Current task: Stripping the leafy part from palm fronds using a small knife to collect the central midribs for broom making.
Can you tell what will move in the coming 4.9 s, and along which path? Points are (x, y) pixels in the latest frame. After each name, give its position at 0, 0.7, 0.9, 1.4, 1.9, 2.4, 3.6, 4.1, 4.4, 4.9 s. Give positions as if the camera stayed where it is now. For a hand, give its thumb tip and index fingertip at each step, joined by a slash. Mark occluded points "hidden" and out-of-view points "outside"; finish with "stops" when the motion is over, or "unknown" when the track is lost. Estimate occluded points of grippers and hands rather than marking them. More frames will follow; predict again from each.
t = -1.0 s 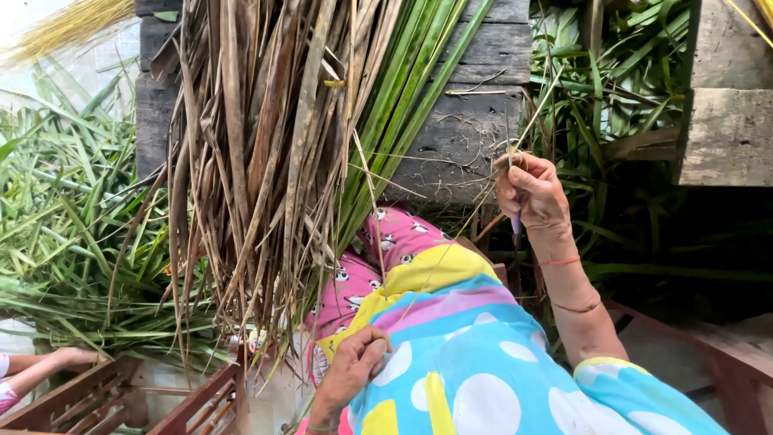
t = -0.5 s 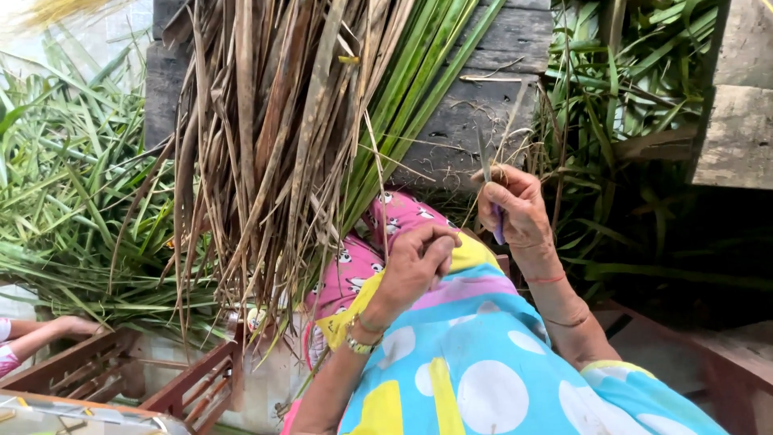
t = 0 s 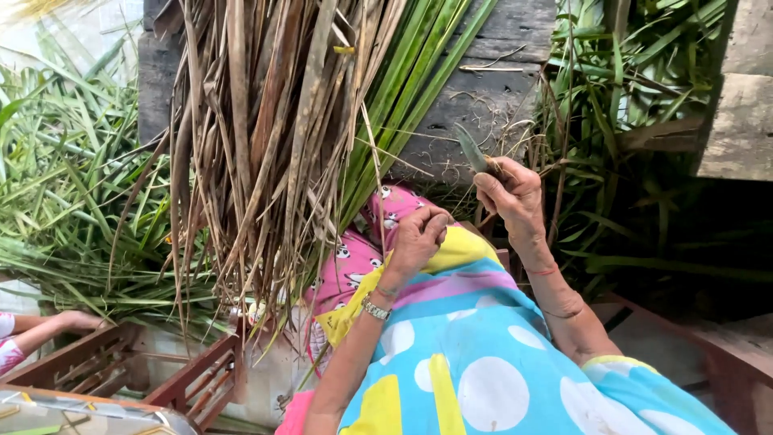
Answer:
small knife with purple handle: (483, 169) (495, 161) (491, 160) (494, 169) (490, 170) (473, 203) (468, 212) (472, 206) (482, 206) (465, 233)
thin palm midrib: (465, 211) (466, 211) (466, 213) (462, 212) (462, 211) (457, 219) (458, 216) (463, 216) (469, 222) (456, 231)
left hand: (445, 215)/(452, 220) (447, 222)/(451, 228) (450, 222)/(453, 228) (443, 216)/(447, 222) (444, 215)/(449, 221) (446, 218)/(451, 221) (456, 218)/(461, 218) (457, 229)/(460, 230) (457, 239)/(460, 243) (447, 241)/(451, 252)
right hand: (478, 175)/(476, 171) (487, 159)/(490, 167) (485, 163)/(486, 169) (488, 164)/(489, 170) (484, 164)/(488, 168) (467, 204)/(467, 197) (464, 216)/(457, 206) (472, 213)/(473, 220) (481, 215)/(474, 213) (465, 244)/(450, 224)

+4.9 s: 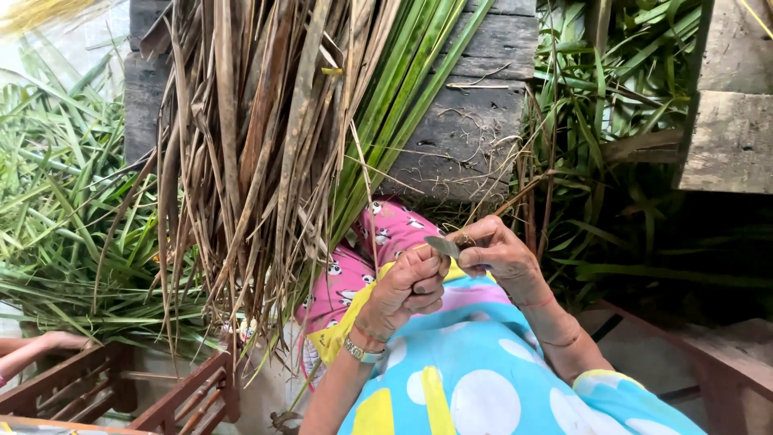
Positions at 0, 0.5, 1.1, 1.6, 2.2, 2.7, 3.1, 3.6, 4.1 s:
small knife with purple handle: (457, 251) (482, 227) (487, 214) (526, 165) (546, 149) (540, 238) (513, 283) (520, 232) (532, 245)
thin palm midrib: (447, 249) (464, 248) (460, 250) (472, 240) (389, 198) outside (456, 373) (470, 213) (479, 224)
left hand: (438, 260)/(443, 270) (442, 275)/(445, 286) (442, 279)/(446, 291) (439, 288)/(440, 301) (397, 259)/(406, 264) outside/(391, 429) (371, 357)/(386, 345) (397, 192)/(401, 190) (395, 182)/(396, 175)
right hand: (456, 262)/(441, 243) (484, 243)/(465, 226) (484, 225)/(466, 216) (527, 172)/(510, 155) (529, 148)/(527, 154) (532, 235)/(522, 232) (509, 287)/(484, 243) (538, 229)/(502, 201) (522, 252)/(505, 233)

